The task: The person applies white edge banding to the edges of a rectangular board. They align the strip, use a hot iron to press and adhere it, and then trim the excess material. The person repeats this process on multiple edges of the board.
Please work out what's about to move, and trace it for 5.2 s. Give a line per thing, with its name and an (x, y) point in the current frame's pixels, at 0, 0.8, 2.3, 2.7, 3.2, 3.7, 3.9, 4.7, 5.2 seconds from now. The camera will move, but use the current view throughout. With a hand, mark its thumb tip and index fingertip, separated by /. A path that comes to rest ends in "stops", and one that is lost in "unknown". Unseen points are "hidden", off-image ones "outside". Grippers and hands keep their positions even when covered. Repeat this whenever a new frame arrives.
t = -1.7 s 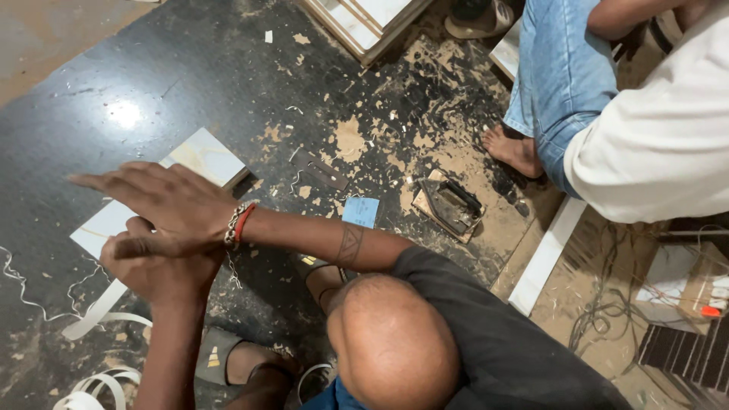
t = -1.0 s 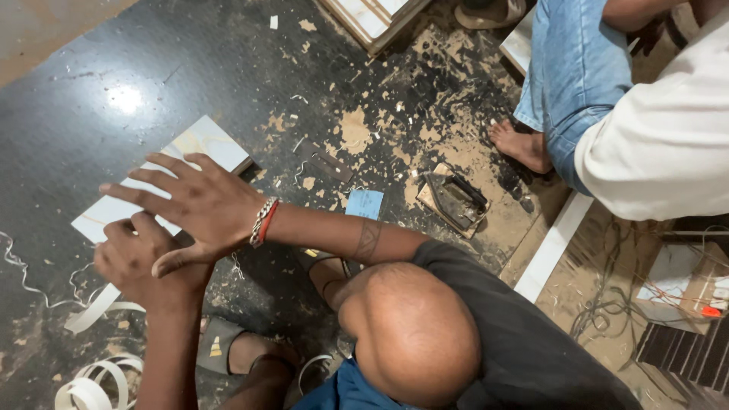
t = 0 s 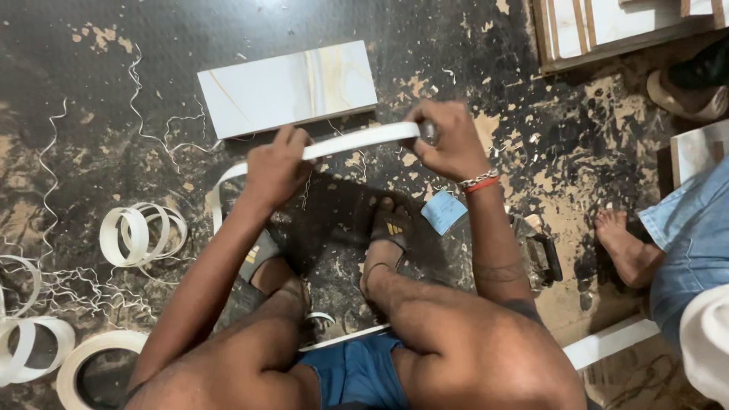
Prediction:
rectangular laminated board: (347, 148) (342, 157) (329, 153) (307, 179) (312, 164) (301, 167) (296, 166) (289, 167) (279, 172)
white edge banding strip: (237, 171) (252, 179) (237, 168) (258, 191) (257, 177) (250, 178) (233, 185) (220, 186) (216, 192)
metal clothes iron with black handle: (538, 256) (538, 256) (538, 256) (538, 256) (538, 256) (523, 255) (515, 243) (413, 125) (391, 127)
left hand: (309, 164)/(300, 149) (316, 162)/(316, 153) (303, 162)/(308, 149) (372, 155)/(372, 151) (357, 146)/(360, 136) (344, 153)/(351, 142) (344, 150)/(343, 146) (337, 150)/(338, 145) (332, 153)/(326, 153)
right hand: (404, 139)/(410, 130) (409, 150)/(413, 137) (402, 142)/(408, 123) (397, 145)/(407, 130) (427, 157)/(440, 143) (541, 220)/(543, 242) (531, 207)/(533, 230) (425, 84)/(405, 92) (392, 96)/(381, 103)

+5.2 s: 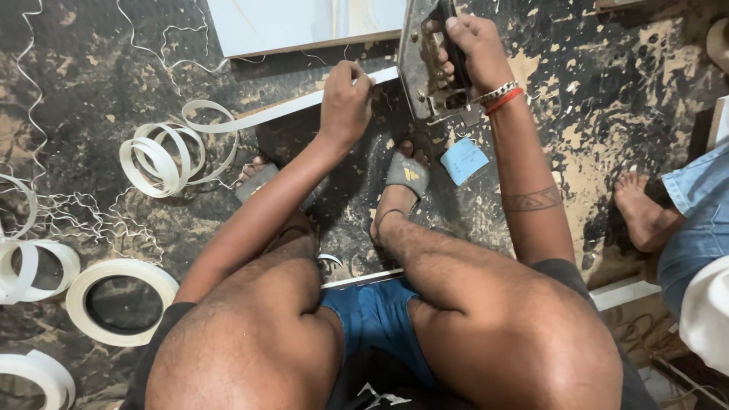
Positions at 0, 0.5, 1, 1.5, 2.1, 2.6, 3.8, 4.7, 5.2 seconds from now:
rectangular laminated board: (310, 105) (301, 108) (322, 97) (335, 86) (319, 86) (297, 95) (288, 86) (236, 101) (322, 78)
white edge banding strip: (241, 123) (246, 121) (236, 121) (243, 106) (221, 109) (205, 111) (173, 111) (232, 95) hidden
metal clothes iron with black handle: (433, 63) (417, 66) (370, 80) (398, 71) (423, 54) (328, 82) (397, 50) (243, 94) (218, 103)
left hand: (369, 87)/(364, 87) (354, 93)/(351, 88) (316, 105)/(311, 97) (315, 94)/(317, 89) (305, 94)/(302, 89) (279, 104)/(270, 102) (229, 108)/(235, 101) (218, 104)/(212, 98) unknown
right hand: (450, 22)/(434, 30) (434, 24)/(418, 33) (376, 35)/(366, 46) (414, 21)/(411, 39) (461, 3)/(444, 15) (334, 40)/(327, 51) (444, 0)/(426, 13) (254, 40)/(254, 53) (219, 47)/(229, 61)

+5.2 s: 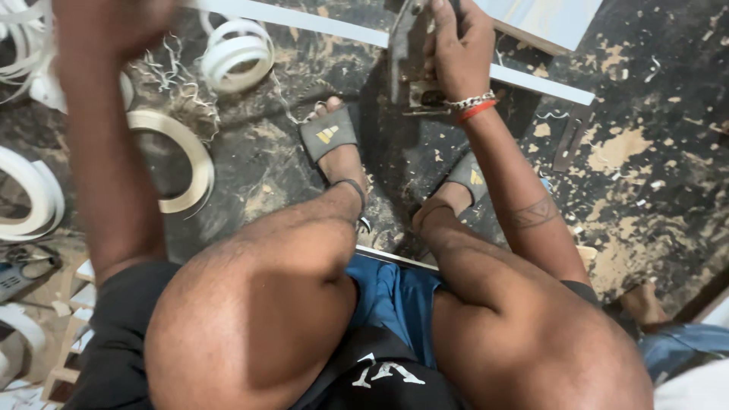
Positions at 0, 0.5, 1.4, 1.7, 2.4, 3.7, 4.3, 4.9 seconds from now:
rectangular laminated board: (501, 83) (501, 83) (439, 60) (458, 60) (500, 78) (503, 76) (526, 82) (491, 74)
white edge banding strip: hidden hidden (322, 14) outside (331, 31) (305, 16) (313, 13) (336, 8)
metal clothes iron with black handle: (416, 59) (430, 45) (493, 67) (536, 79) (601, 102) (424, 53) (454, 45) (550, 76)
right hand: (438, 0)/(430, 16) (444, 2)/(438, 25) (530, 19)/(511, 32) (587, 32)/(563, 43) (666, 67)/(633, 85) outside/(433, 20) (474, 1)/(459, 28) (592, 33)/(564, 48)

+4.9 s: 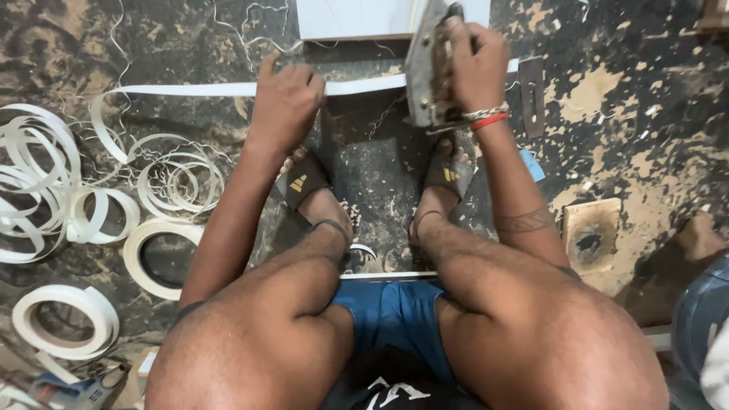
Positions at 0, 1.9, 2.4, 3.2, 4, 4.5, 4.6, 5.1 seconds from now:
rectangular laminated board: (382, 88) (460, 90) (454, 113) (449, 132) (452, 135) (453, 130) (449, 131) (444, 131)
white edge banding strip: (233, 89) (375, 113) (429, 117) (410, 132) (410, 126) (411, 123) (407, 123) (400, 121)
metal clothes iron with black handle: (433, 68) (599, 239) (595, 245) stops
black power cord with connector: hidden (543, 289) (565, 352) (554, 386) (534, 347) (591, 333) stops
left hand: (309, 88)/(311, 90) (437, 88)/(453, 85) (486, 97)/(517, 97) (503, 129)/(513, 116) (521, 131)/(529, 123) stops
right hand: (454, 16)/(445, 36) (648, 269)/(651, 271) (533, 311)/(542, 312) (565, 369)/(580, 369) (546, 387)/outside (624, 309)/(645, 315) (623, 304)/(645, 307) (620, 301)/(645, 301)

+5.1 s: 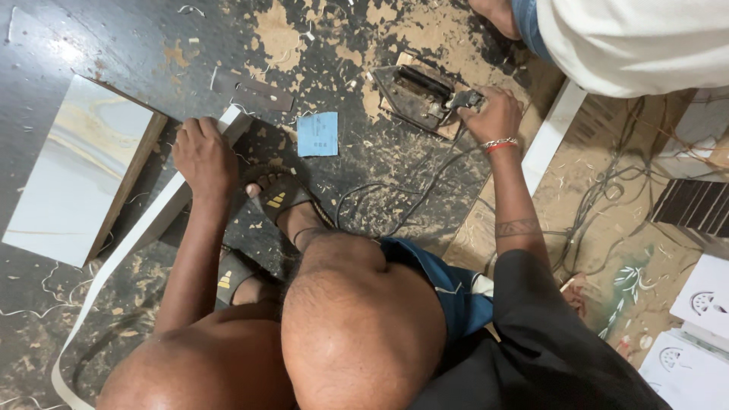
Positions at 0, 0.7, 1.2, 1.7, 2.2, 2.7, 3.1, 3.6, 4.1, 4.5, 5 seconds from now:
rectangular laminated board: (171, 207) (173, 200) (172, 201) (179, 174) (147, 201) (143, 213) (147, 208) (158, 184) (158, 169) (152, 196) (162, 185)
white edge banding strip: (123, 251) (127, 244) (121, 250) (100, 257) (74, 320) (71, 321) (72, 319) (89, 292) (88, 291) (93, 293) (102, 282)
black power cord with connector: (442, 171) (449, 169) (446, 170) (375, 149) stops
left hand: (215, 134)/(211, 129) (220, 136)/(210, 128) (213, 139)/(210, 132) (165, 198)/(151, 197) (116, 257)/(108, 256) (109, 263)/(108, 264) (114, 257)/(110, 257) (134, 226)/(89, 217) (175, 188)/(155, 172) (155, 218)/(121, 222) (159, 204)/(128, 192)
right hand: (462, 112)/(476, 89) (459, 114)/(472, 92) (448, 113)/(457, 93) (228, 133)/(205, 112) (188, 139)/(171, 140) (179, 153)/(168, 152) (165, 178)/(156, 155) (128, 128)/(158, 114) (66, 229)/(46, 189) (134, 184)/(101, 130) (119, 157)/(151, 126)

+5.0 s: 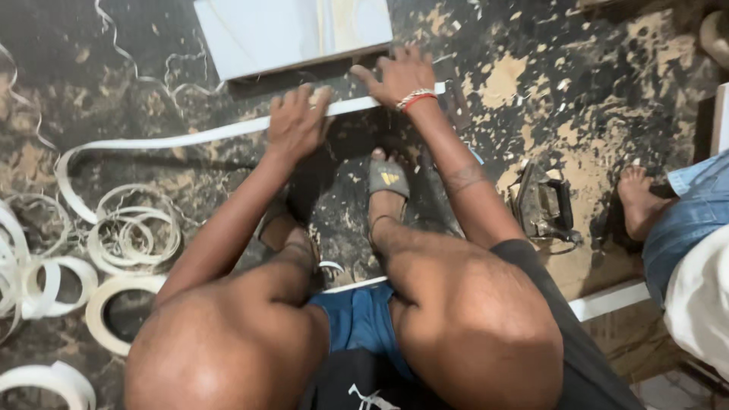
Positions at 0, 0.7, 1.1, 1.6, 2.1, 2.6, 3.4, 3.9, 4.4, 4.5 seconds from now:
rectangular laminated board: (347, 110) (344, 110) (346, 111) (385, 104) (348, 112) (324, 112) (394, 98) (382, 93) (381, 98) (383, 104)
white edge banding strip: (233, 130) (243, 127) (238, 131) (251, 129) (229, 136) (202, 135) (263, 111) (240, 77) (265, 95) (259, 103)
left hand: (330, 120)/(325, 92) (328, 121)/(315, 89) (323, 125)/(313, 95) (351, 115)/(349, 86) (313, 124)/(291, 89) (268, 125)/(261, 117) (395, 100)/(378, 71) (359, 85)/(360, 71) (351, 93)/(353, 85) (349, 101)/(350, 93)
right hand: (353, 67)/(382, 66) (339, 108)/(357, 48) (377, 61)/(422, 24) (301, 121)/(310, 42) (393, 76)/(423, 22) (357, 100)/(348, 91) (393, 99)/(393, 85) (386, 94)/(390, 72) (387, 95)/(393, 75) (396, 99)/(395, 74)

